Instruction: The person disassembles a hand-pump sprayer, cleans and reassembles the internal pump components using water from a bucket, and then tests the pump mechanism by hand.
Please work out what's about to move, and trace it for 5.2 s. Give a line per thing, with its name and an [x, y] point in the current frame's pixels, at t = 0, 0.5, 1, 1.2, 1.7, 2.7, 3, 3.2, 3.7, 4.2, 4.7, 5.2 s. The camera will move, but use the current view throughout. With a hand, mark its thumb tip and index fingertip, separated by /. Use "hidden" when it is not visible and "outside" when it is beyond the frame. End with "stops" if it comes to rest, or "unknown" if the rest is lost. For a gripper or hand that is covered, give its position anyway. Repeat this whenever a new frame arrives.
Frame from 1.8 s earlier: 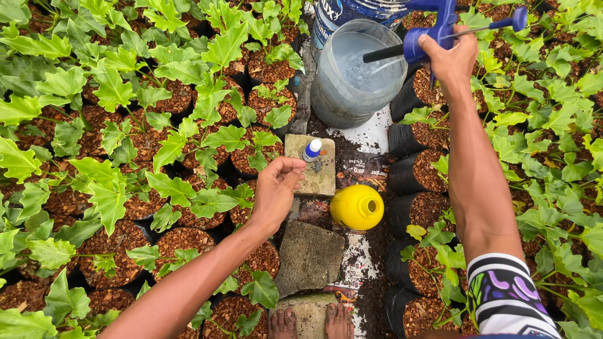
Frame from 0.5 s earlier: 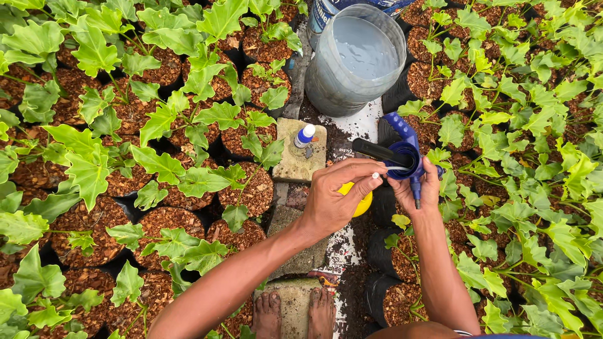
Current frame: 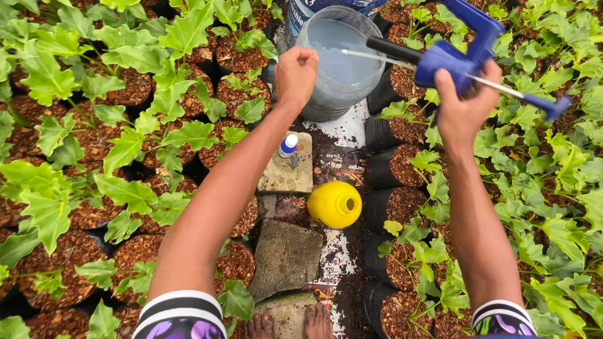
blue sprayer pump head with dip tube: [447, 68] [374, 58] [353, 51] [345, 30] [325, 13] [242, 60] [240, 86] [228, 95] [229, 116] [235, 125] [210, 108] [193, 106]
left hand: [320, 62]/[324, 58] [382, 60]/[378, 35] [352, 35]/[354, 26] [342, 13]/[345, 16] outside/[300, 14] [210, 58]/[233, 60] [211, 93]/[224, 113] [200, 103]/[213, 125] [196, 118]/[212, 138] [199, 121]/[219, 142] [163, 104]/[179, 130] [144, 94]/[157, 136]
right hand: [442, 77]/[468, 61] [376, 79]/[373, 40] [388, 68]/[397, 45] [395, 79]/[401, 60] [397, 103]/[396, 97] [368, 100]/[362, 117] [370, 134]/[365, 137] [383, 137]/[377, 154] [360, 190]/[357, 178] [379, 191]/[374, 188] [377, 224]/[375, 208] [393, 215]/[408, 199]

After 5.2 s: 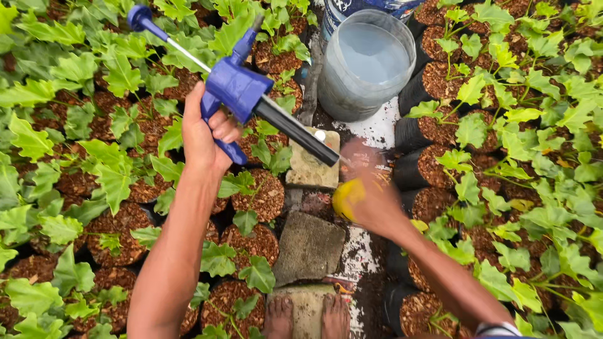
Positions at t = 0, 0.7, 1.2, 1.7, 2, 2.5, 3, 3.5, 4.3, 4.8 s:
blue sprayer pump head with dip tube: [237, 89] [251, 105] [274, 113] [299, 124] [331, 131] [334, 129] [337, 135] [327, 135] [336, 141] [339, 145]
left hand: [200, 78]/[208, 114] [219, 105]/[223, 133] [241, 112]/[242, 139] [262, 120]/[277, 121] [326, 163]/[321, 132] [363, 214]/[369, 206] [358, 207]/[370, 215] [341, 203]/[369, 214] [339, 208]/[368, 212] [332, 214]/[367, 218]
right hand: [416, 197]/[429, 179] [371, 196]/[379, 177] [364, 196]/[373, 188] [361, 200]/[372, 195] [359, 204]/[369, 200] [369, 220]/[375, 216] [382, 233]/[377, 220] [376, 233]/[369, 223] [367, 234]/[362, 228] [369, 235]/[364, 226]

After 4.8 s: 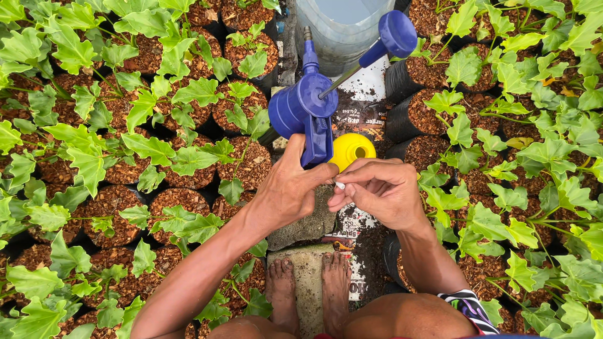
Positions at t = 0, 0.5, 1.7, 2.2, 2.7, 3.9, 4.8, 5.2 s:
blue sprayer pump head with dip tube: [303, 105] [306, 114] outside outside outside outside outside outside
small orange-brown wood sliver: [314, 103] [314, 103] [314, 103] [314, 103] hidden [369, 24] stops
left hand: [307, 180]/[341, 180] [325, 167]/[337, 172] [381, 1]/outside outside outside [345, 28]/[352, 25] [351, 30]/[358, 26] [353, 31]/[361, 26]
right hand: [343, 197]/[336, 188] [344, 169]/[338, 168] [470, 92]/[456, 102] [333, 90]/[338, 98] [316, 100]/[315, 80] [371, 38]/[383, 15] [375, 34]/[387, 18] [374, 35]/[388, 22]

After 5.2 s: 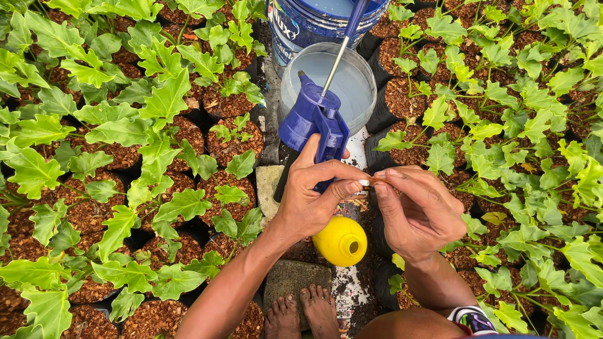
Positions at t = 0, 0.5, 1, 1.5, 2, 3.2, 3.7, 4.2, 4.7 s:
blue sprayer pump head with dip tube: [313, 117] [313, 117] [287, 115] [288, 115] [289, 115] [298, 114] [317, 120] [336, 128] [339, 130]
small orange-brown wood sliver: [377, 180] [379, 179] [377, 176] [382, 176] [385, 179] hidden hidden [392, 191] [381, 201]
left hand: [358, 186]/[366, 182] [363, 189]/[368, 182] [356, 185]/[361, 179] [358, 184]/[364, 179] [361, 187]/[367, 183] [350, 184]/[359, 186] [354, 185]/[362, 185] [357, 192]/[364, 194] [361, 197]/[366, 199]
right hand: [378, 187]/[392, 179] [378, 186]/[391, 179] [382, 182]/[391, 175] [383, 183]/[393, 175] [383, 186]/[394, 177] [380, 184]/[368, 197] [380, 185]/[362, 207] [388, 205]/[385, 175] [386, 209]/[386, 209]

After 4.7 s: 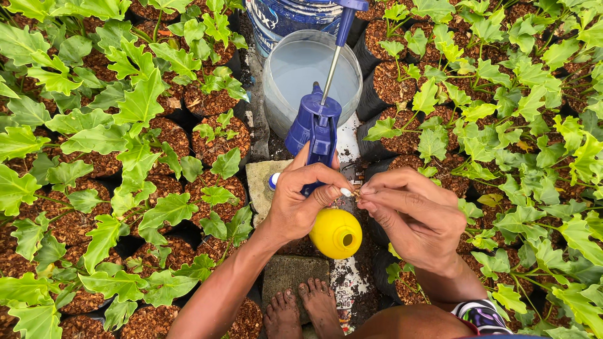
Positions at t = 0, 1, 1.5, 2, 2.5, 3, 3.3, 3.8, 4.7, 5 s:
blue sprayer pump head with dip tube: [314, 123] [306, 120] [296, 117] [286, 95] [289, 97] [291, 99] [267, 55] [241, 51] [254, 51] [254, 51]
left hand: [340, 192]/[347, 193] [340, 188]/[348, 190] [330, 173]/[337, 176] [321, 141]/[328, 148] [322, 144]/[329, 150] [330, 148]/[334, 150] [312, 97]/[311, 99] [282, 77]/[287, 78] [289, 80]/[295, 82] [289, 83]/[295, 83]
right hand: [365, 203]/[364, 204] [355, 191]/[349, 195] [354, 174]/[346, 167] [344, 146]/[336, 144] [338, 146]/[329, 146] [351, 154]/[339, 154] [330, 97]/[328, 108] [304, 63]/[301, 70] [297, 84]/[296, 81] [312, 82]/[309, 61]

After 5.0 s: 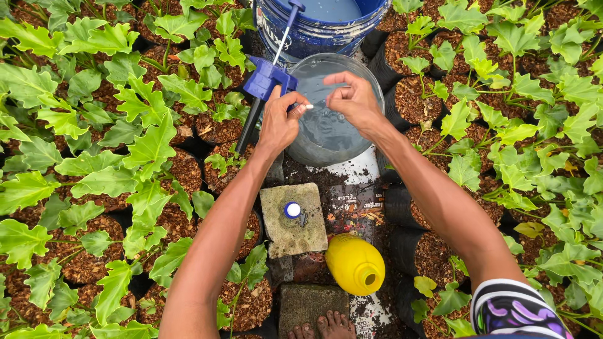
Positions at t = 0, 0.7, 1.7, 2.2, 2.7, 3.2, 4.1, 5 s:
blue sprayer pump head with dip tube: [268, 80] [267, 80] [266, 81] [267, 81] [267, 80] [294, 151] [278, 139] [328, 178]
left hand: [305, 111]/[311, 111] [303, 110]/[306, 111] [302, 111]/[305, 110] [303, 111]/[305, 111] [301, 112]/[301, 112] [342, 257]/[346, 264] [329, 226]/[336, 227] [373, 318]/[380, 312]
right hand: [329, 108]/[326, 85] [314, 138]/[340, 74] [314, 140]/[346, 70] [317, 124]/[343, 71] [316, 130]/[334, 77] [327, 129]/[322, 112] [326, 130]/[322, 119] [327, 130]/[322, 123]

